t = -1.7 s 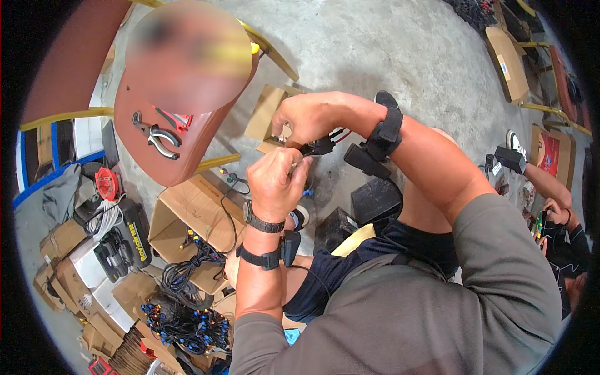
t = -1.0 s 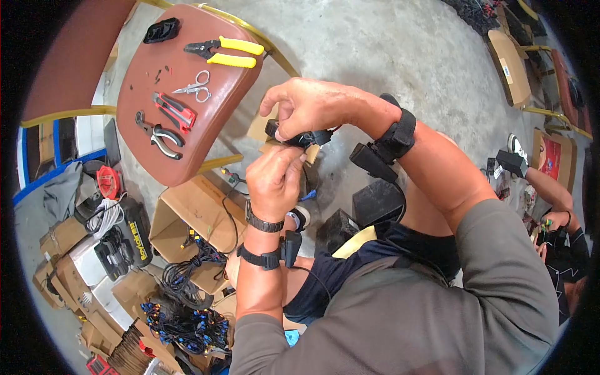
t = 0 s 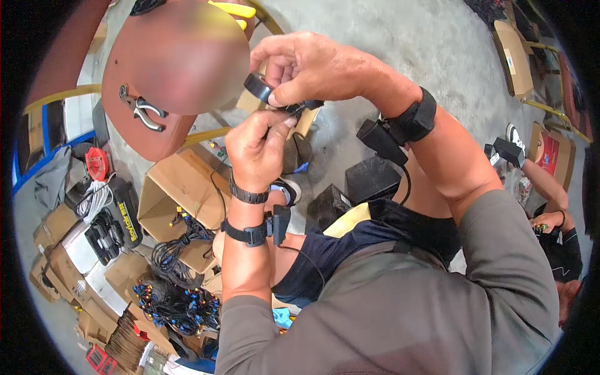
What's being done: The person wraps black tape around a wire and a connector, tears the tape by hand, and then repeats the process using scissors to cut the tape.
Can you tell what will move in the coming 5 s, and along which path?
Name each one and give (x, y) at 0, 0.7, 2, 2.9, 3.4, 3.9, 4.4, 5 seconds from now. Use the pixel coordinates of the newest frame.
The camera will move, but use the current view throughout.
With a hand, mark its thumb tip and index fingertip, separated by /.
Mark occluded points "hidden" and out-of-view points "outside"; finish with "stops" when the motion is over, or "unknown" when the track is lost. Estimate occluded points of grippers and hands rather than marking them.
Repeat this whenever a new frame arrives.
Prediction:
black electrical tape roll: (261, 90) (263, 65) (381, 272) (376, 239) (374, 222) (378, 215) (385, 229) (394, 247)
black cable with fuse holder and yellow connector: (309, 104) (296, 82) (368, 237) (370, 212) (359, 199) (364, 182) (361, 186) (384, 226)
left hand: (288, 121)/(284, 121) (275, 98)/(268, 78) (342, 264)/(331, 236) (339, 235)/(347, 221) (338, 230)/(318, 201) (349, 210)/(336, 185) (352, 219)/(343, 199) (374, 250)/(373, 246)
right hand: (279, 98)/(253, 72) (282, 83)/(240, 49) (384, 284)/(378, 247) (369, 229)/(352, 223) (362, 211)/(349, 204) (370, 206)/(361, 189) (368, 204)/(364, 176) (404, 201)/(387, 181)

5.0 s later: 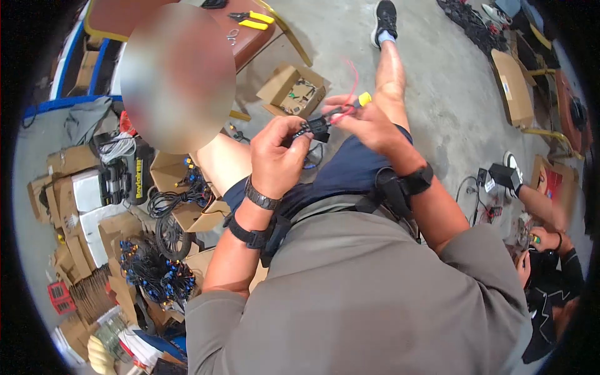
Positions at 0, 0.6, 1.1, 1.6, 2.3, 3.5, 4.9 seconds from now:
black electrical tape roll: (322, 137) (326, 157) (301, 152) (291, 97) (299, 103) (301, 122) (313, 121)
black cable with fuse holder and yellow connector: (318, 127) (328, 147) (288, 135) (277, 89) (324, 127) (329, 147) (337, 138)
left hand: (305, 135)/(302, 126) (311, 152)/(313, 144) (287, 144)/(280, 141) (275, 104)/(270, 94) (299, 135)/(307, 120) (309, 154)/(294, 144) (316, 144)/(303, 135)
right hand: (337, 116)/(326, 104) (380, 105)/(364, 97) (376, 85)/(364, 81) (302, 90)/(298, 84) (317, 73)/(302, 91) (320, 95)/(301, 102) (333, 114)/(314, 100)

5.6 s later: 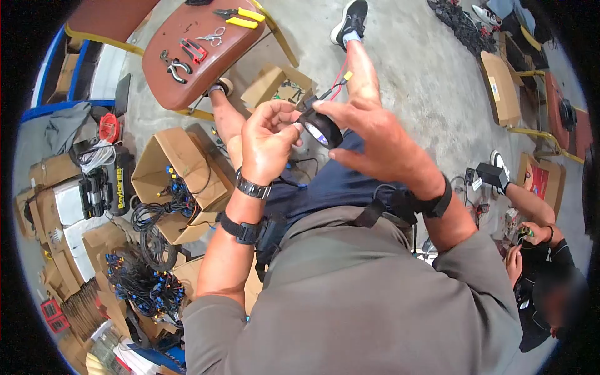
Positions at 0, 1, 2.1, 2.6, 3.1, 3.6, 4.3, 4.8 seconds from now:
black electrical tape roll: (322, 129) (329, 151) (299, 154) (320, 148) (303, 133) (319, 123) (311, 121) (276, 123)
black cable with fuse holder and yellow connector: (309, 104) (323, 118) (296, 130) (306, 118) (299, 113) (310, 103) (307, 97) (275, 104)
left hand: (300, 125)/(294, 107) (306, 131)/(305, 111) (291, 129)/(291, 121) (294, 134)/(291, 107) (290, 135)/(286, 103) (292, 132)/(293, 119) (284, 156)/(296, 143) (268, 148)/(283, 146)
right hand: (339, 153)/(321, 108) (314, 135)/(305, 134) (303, 148)/(305, 154) (306, 135)/(298, 122) (310, 134)/(303, 109) (327, 83)/(319, 90) (319, 71)/(308, 80) (289, 64)/(281, 38)

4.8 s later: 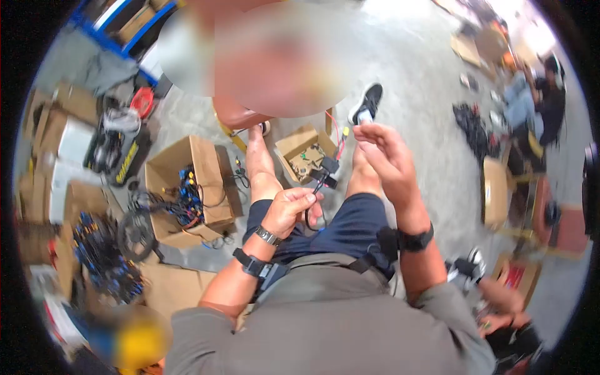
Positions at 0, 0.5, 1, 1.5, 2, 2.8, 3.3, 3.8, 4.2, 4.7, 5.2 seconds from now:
black electrical tape roll: (324, 179) (320, 183) (323, 183) (318, 174) (338, 191) (358, 178) (356, 179) (347, 184) (337, 174) (332, 174) (340, 173)
black cable with fuse holder and yellow connector: (329, 165) (330, 166) (333, 167) (330, 162) (341, 178) (353, 156) (355, 155) (344, 159) (334, 159) stops
left hand: (313, 195)/(322, 197) (313, 195)/(322, 199) (315, 195)/(323, 198) (306, 188)/(317, 194) (311, 198)/(323, 199) (318, 197)/(325, 189) (322, 193)/(327, 185) (332, 180)/(331, 177) (326, 177)/(328, 174) (320, 176)/(322, 175) (319, 175)/(321, 178)
right hand: (365, 146)/(363, 126) (553, 210)/(569, 215) (520, 233)/(548, 203) (354, 182)/(351, 167) (340, 190)/(329, 174) (354, 161)/(347, 165) (354, 159)/(346, 161) (340, 165)/(336, 169) (342, 180)/(335, 163) (341, 182)/(335, 173) (333, 179)/(331, 176)

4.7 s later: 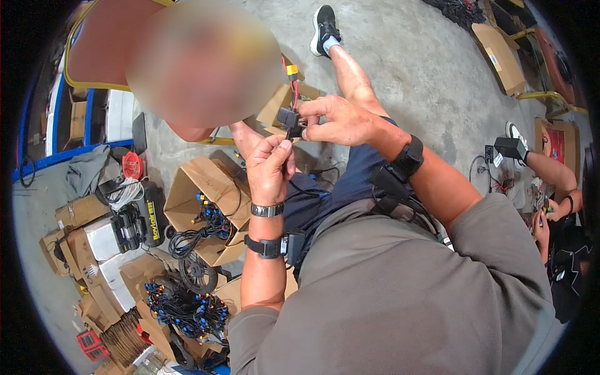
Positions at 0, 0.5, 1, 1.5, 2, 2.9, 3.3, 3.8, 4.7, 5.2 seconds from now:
black electrical tape roll: (296, 131) (305, 124) (304, 124) (308, 142) (331, 161) (322, 157) (324, 154) (322, 158) (320, 157) (337, 159)
black cable with fuse holder and yellow connector: (287, 117) (289, 118) (289, 126) (319, 133) (352, 171) (353, 174) (350, 169) (333, 173) (313, 129) (319, 135)
left hand: (286, 141)/(288, 138) (284, 139)/(290, 141) (287, 145)/(296, 149) (309, 155)/(311, 154) (334, 187)/(331, 183) (330, 183)/(323, 181) (332, 178)/(324, 176) (330, 175)/(331, 169) (303, 154)/(297, 135) (316, 159)/(312, 140)
right hand: (310, 134)/(301, 127) (299, 136)/(299, 132) (302, 139)/(294, 130) (326, 141)/(304, 120) (334, 131)/(324, 142) (348, 151)/(324, 151) (346, 160)/(327, 160) (338, 162)/(318, 155) (343, 175)/(322, 139) (325, 151)/(313, 151)

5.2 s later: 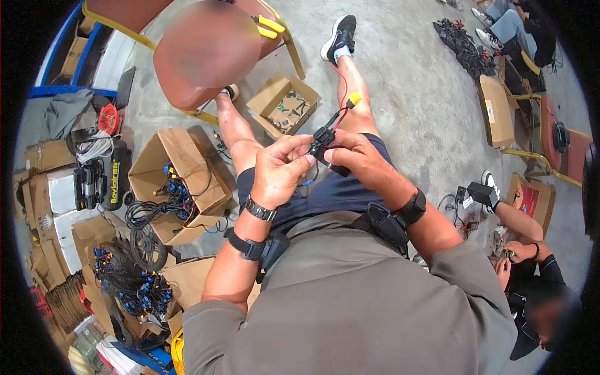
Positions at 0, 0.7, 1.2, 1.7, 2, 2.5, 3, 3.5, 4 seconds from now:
black electrical tape roll: (336, 165) (317, 171) (306, 175) (315, 175) (311, 171) (303, 162) (307, 157) (295, 149) (287, 112)
black cable with fuse holder and yellow connector: (323, 137) (309, 141) (297, 149) (307, 154) (316, 157) (301, 140) (307, 128) (291, 119) (279, 94)
left hand: (312, 160)/(314, 140) (304, 153)/(301, 154) (291, 158)/(291, 153) (304, 170)/(299, 162) (309, 174)/(307, 167) (302, 157)/(297, 145) (304, 148)/(298, 142) (289, 139)/(280, 138) (283, 118)/(273, 108)
right hand: (327, 155)/(313, 152) (312, 161)/(316, 154) (298, 162)/(291, 156) (307, 171)/(293, 160) (319, 173)/(306, 141) (317, 148)/(304, 128) (324, 128)/(314, 118) (307, 119)/(302, 112) (294, 83)/(290, 83)

